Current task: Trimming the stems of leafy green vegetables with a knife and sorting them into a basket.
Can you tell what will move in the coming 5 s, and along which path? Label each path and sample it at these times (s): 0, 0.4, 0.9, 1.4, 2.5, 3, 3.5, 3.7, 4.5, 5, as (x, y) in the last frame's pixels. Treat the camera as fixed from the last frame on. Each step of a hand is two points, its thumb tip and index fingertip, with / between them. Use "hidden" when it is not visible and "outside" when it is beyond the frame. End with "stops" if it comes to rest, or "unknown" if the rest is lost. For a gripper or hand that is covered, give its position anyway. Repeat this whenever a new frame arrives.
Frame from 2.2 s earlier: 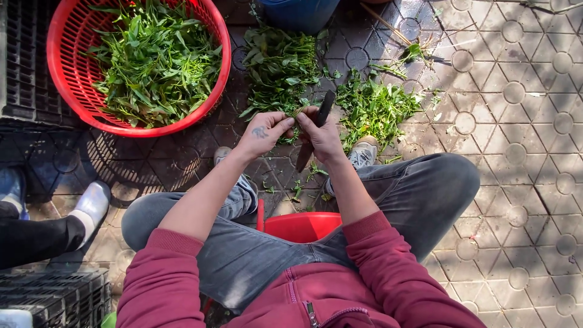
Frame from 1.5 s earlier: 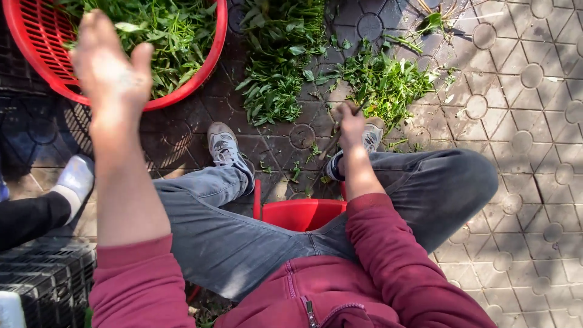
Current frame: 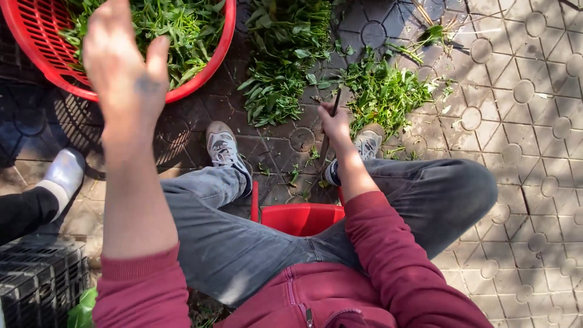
dark-handled knife: (331, 126) (309, 128) (335, 124) (308, 153) (313, 124) (308, 135) (322, 128) (310, 128) (322, 124) (328, 150)
left hand: (163, 38)/outside (227, 100)/(217, 58) (283, 121)/(277, 108) (279, 108)/(277, 112) (258, 94)/(255, 79) (286, 96)/(278, 93) (167, 45)/(131, 1) (169, 62)/(135, 24) (270, 101)/(263, 98) (269, 110)/(272, 107)
right hand: (319, 108)/(319, 105) (303, 123)/(303, 122) (316, 111)/(316, 109) (297, 109)/(294, 99) (294, 113)/(297, 109) (316, 95)/(297, 91) (322, 98)/(320, 104) (308, 109)/(304, 104) (302, 108)/(305, 106) (304, 113)/(306, 121)

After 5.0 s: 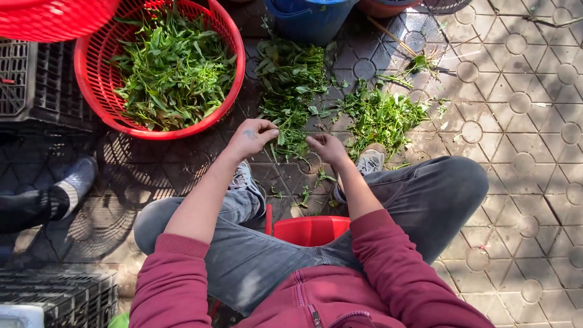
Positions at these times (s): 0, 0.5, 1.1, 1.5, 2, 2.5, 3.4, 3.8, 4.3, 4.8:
dark-handled knife: (333, 166) (317, 148) (324, 142) (341, 153) (317, 163) (330, 140) (333, 137) (312, 156) (345, 135) (343, 123)
leafy green sprig: (290, 137) (299, 138) (292, 125) (175, 68) hidden hidden hidden hidden hidden hidden
leafy green sprig: hidden hidden hidden hidden (299, 153) (285, 124) (296, 117) (294, 117) (287, 135) (282, 143)
left hand: (276, 132)/(279, 131) (289, 134)/(294, 134) (286, 125)/(290, 111) (166, 76)/(147, 56) (238, 116)/(233, 91) (267, 120)/(262, 119) (281, 125)/(277, 115) (279, 122)/(272, 120) (294, 126)/(297, 140) (283, 127)/(288, 135)
right hand: (308, 135)/(311, 142) (321, 105)/(318, 112) (313, 119)/(316, 117) (355, 123)/(360, 121) (307, 149)/(310, 150) (310, 128)/(311, 125) (322, 109)/(316, 115) (299, 120)/(298, 109) (357, 101)/(338, 109) (332, 104)/(335, 103)

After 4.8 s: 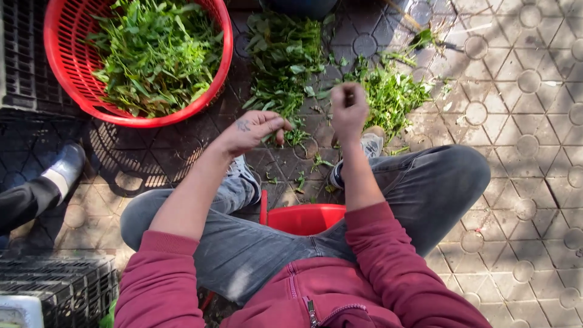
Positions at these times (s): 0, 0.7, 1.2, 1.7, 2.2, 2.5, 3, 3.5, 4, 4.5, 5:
dark-handled knife: (346, 111) (301, 123) (306, 133) (306, 146) (325, 142) (325, 132) (325, 131) (312, 138) (336, 130) (299, 133) (325, 134)
leafy green sprig: hidden (286, 129) (285, 113) (289, 104) hidden hidden hidden hidden hidden hidden hidden
leafy green sprig: hidden hidden hidden hidden hidden (287, 135) (284, 120) (286, 103) (264, 94) hidden hidden
leafy green sprig: hidden hidden hidden hidden hidden hidden hidden hidden hidden (286, 134) (293, 113)
left hand: (282, 118)/(287, 127) (235, 101)/(218, 66) (281, 114)/(274, 108) (283, 103)/(279, 105) (177, 69)/(143, 51) (227, 100)/(207, 67) (266, 109)/(261, 103) (270, 107)/(271, 114) (253, 95)/(251, 106) (220, 83)/(201, 57) (272, 102)/(272, 82)
right hand: (335, 90)/(338, 88) (293, 123)/(298, 127) (292, 105)/(300, 115) (297, 98)/(290, 99) (324, 113)/(321, 116) (305, 128)/(300, 127) (299, 120)/(298, 117) (313, 95)/(302, 99) (368, 97)/(357, 106) (294, 136)/(295, 131) (302, 120)/(306, 120)

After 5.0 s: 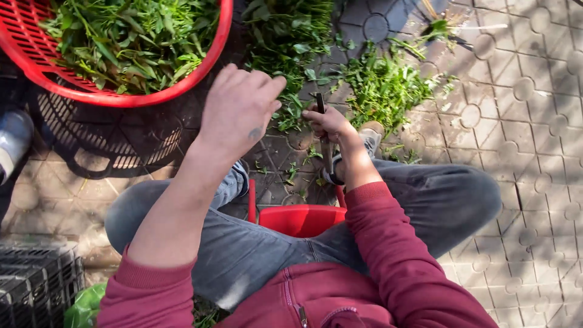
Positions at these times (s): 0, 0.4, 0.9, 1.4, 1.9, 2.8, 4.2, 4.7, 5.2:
dark-handled knife: (324, 133) (339, 138) (294, 135) (324, 126) (314, 127) (372, 116) (321, 132) (343, 129) (301, 116)
leafy green sprig: (291, 106) (307, 104) (276, 89) (246, 51) hidden hidden hidden hidden hidden
leafy green sprig: hidden hidden hidden hidden hidden hidden (285, 99) (311, 117) (115, 1)
left hand: (279, 106)/(283, 82) (296, 111)/(291, 105) (258, 86)/(255, 84) (238, 66)/(232, 60) outside (220, 92)/(208, 58) (275, 96)/(276, 97) (302, 131)/(301, 126) (146, 49)/(94, 11)
right hand: (301, 114)/(306, 115) (316, 120)/(318, 109) (304, 92)/(290, 86) (354, 101)/(343, 100) (325, 92)/(318, 91) (373, 110)/(373, 111) (330, 98)/(311, 94) (368, 96)/(352, 104) (294, 106)/(297, 106)

